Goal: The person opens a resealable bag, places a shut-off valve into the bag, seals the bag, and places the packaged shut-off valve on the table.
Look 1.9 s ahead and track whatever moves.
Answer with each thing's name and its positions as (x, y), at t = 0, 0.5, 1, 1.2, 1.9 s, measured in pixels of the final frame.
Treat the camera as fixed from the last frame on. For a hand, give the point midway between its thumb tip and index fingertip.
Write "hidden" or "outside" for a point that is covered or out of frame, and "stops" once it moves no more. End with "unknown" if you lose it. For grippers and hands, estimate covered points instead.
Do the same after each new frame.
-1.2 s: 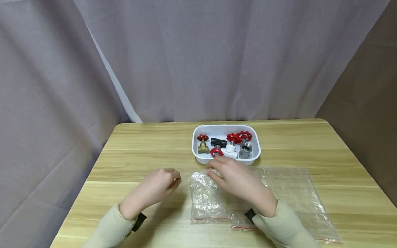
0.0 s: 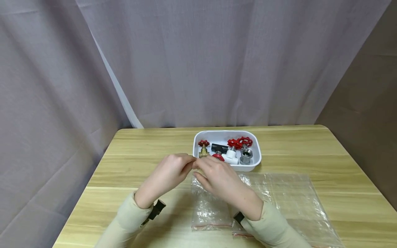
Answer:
small clear resealable bag: (188, 172) (185, 164) (184, 163) (184, 163) hidden
left hand: (203, 163) (188, 152) (184, 151) (184, 151) unknown

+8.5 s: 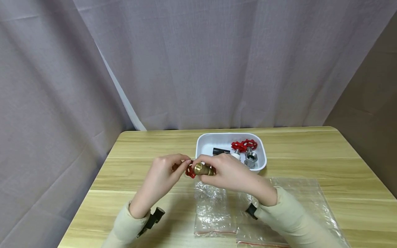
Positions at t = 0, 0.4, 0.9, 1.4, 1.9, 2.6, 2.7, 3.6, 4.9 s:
small clear resealable bag: (187, 175) (189, 181) (190, 185) (194, 190) (197, 192) (199, 197) (199, 197) (200, 195) (199, 191)
brass shut-off valve with red handwheel: (198, 169) (197, 173) (198, 179) (200, 184) (201, 186) (202, 193) (202, 192) (202, 191) (199, 191)
left hand: (197, 161) (199, 164) (202, 168) (205, 172) (206, 175) (209, 182) (210, 182) (210, 181) (205, 178)
right hand: (204, 173) (199, 175) (200, 178) (202, 184) (205, 184) (205, 191) (205, 192) (205, 189) (210, 192)

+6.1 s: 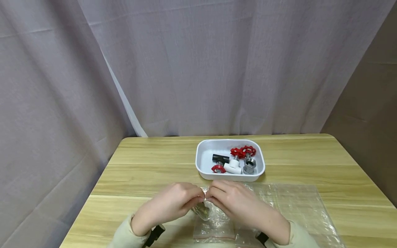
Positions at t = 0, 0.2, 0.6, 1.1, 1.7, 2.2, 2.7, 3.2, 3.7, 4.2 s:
small clear resealable bag: (201, 208) (201, 207) (200, 200) (200, 201) (201, 196) (199, 197) (200, 200) (203, 198) (199, 187) (202, 184)
brass shut-off valve with red handwheel: (200, 209) (201, 208) (199, 200) (201, 203) (204, 202) (200, 202) (201, 204) (204, 201) (198, 189) (201, 186)
left hand: (209, 198) (207, 196) (207, 189) (207, 187) (209, 186) (208, 186) (206, 190) (206, 184) (205, 168) (202, 166)
right hand: (213, 199) (212, 201) (211, 207) (212, 199) (214, 193) (212, 194) (216, 192) (217, 190) (217, 183) (219, 175)

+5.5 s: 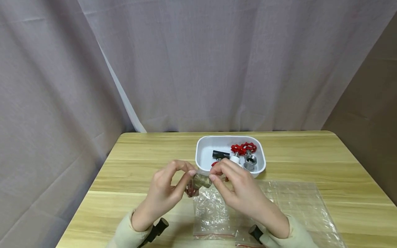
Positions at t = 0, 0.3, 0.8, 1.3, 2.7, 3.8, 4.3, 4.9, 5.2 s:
small clear resealable bag: (198, 183) (198, 189) (197, 189) (196, 188) (195, 198) (193, 195) (193, 194) (186, 188) (180, 183)
brass shut-off valve with red handwheel: (197, 185) (197, 191) (196, 191) (195, 190) (195, 200) (193, 197) (192, 197) (186, 190) (180, 185)
left hand: (199, 172) (204, 177) (203, 178) (201, 179) (204, 186) (194, 185) (192, 184) (185, 178) (178, 174)
right hand: (215, 177) (208, 180) (207, 181) (207, 181) (207, 189) (208, 191) (212, 194) (202, 188) (197, 181)

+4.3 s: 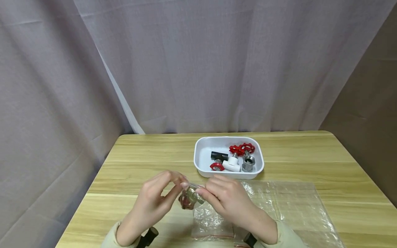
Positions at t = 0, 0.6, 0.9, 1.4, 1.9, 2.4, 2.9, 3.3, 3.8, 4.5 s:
small clear resealable bag: (190, 195) (184, 189) (178, 185) (176, 181) (182, 185) (171, 180) (169, 180) (169, 181) (169, 181) (175, 181)
brass shut-off valve with red handwheel: (190, 198) (184, 192) (178, 187) (176, 183) (182, 187) (171, 181) (169, 181) (169, 182) (169, 182) (175, 182)
left hand: (190, 185) (183, 180) (176, 175) (174, 173) (178, 174) (170, 172) (168, 172) (173, 175) (173, 176) (187, 183)
right hand: (209, 195) (200, 189) (195, 182) (199, 176) (196, 177) (187, 172) (183, 173) (180, 174) (179, 174) (212, 176)

